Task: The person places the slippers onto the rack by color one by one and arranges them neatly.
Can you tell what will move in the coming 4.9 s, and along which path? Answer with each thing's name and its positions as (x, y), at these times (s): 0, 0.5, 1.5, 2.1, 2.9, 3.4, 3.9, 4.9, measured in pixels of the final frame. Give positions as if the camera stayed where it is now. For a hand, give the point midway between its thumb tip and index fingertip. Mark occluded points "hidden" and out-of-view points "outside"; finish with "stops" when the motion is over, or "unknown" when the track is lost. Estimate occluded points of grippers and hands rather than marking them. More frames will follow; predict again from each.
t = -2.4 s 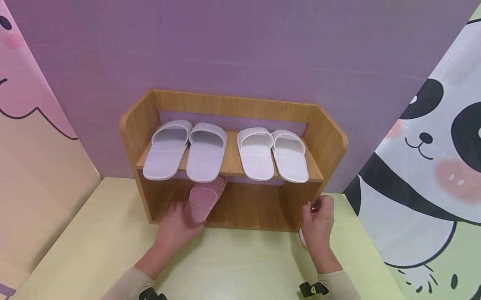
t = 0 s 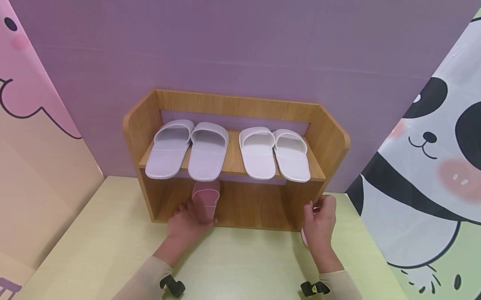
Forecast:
pink slipper: (304, 237) (304, 237) (304, 237) (304, 237) (304, 237) (304, 237) (313, 226) (314, 225)
left hand: (214, 210) (210, 211) (160, 199) (161, 190) (161, 194) stops
right hand: (320, 198) (320, 198) (320, 198) (320, 198) (320, 198) (328, 209) (317, 224) (314, 228)

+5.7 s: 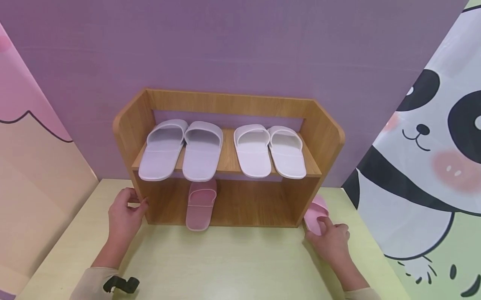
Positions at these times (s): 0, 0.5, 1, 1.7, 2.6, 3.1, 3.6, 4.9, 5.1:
pink slipper: (316, 216) (325, 204) (337, 193) (348, 188) (328, 192) (296, 199) (270, 205) (235, 214) (234, 213)
right hand: (320, 223) (325, 216) (332, 210) (339, 209) (321, 215) (300, 223) (281, 228) (255, 235) (252, 233)

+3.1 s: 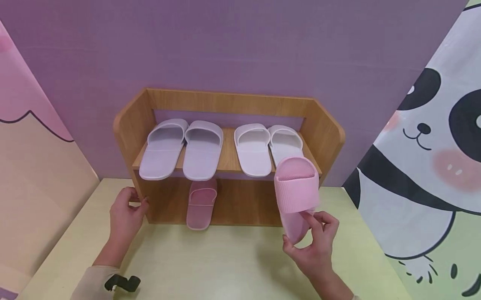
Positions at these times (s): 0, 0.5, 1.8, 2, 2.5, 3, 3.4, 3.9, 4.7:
pink slipper: (296, 198) (270, 204) (237, 213) (235, 212) (235, 208) (235, 203) (234, 201) stops
right hand: (300, 222) (281, 227) (255, 235) (253, 233) (248, 225) (245, 219) (243, 214) (241, 210) (239, 209)

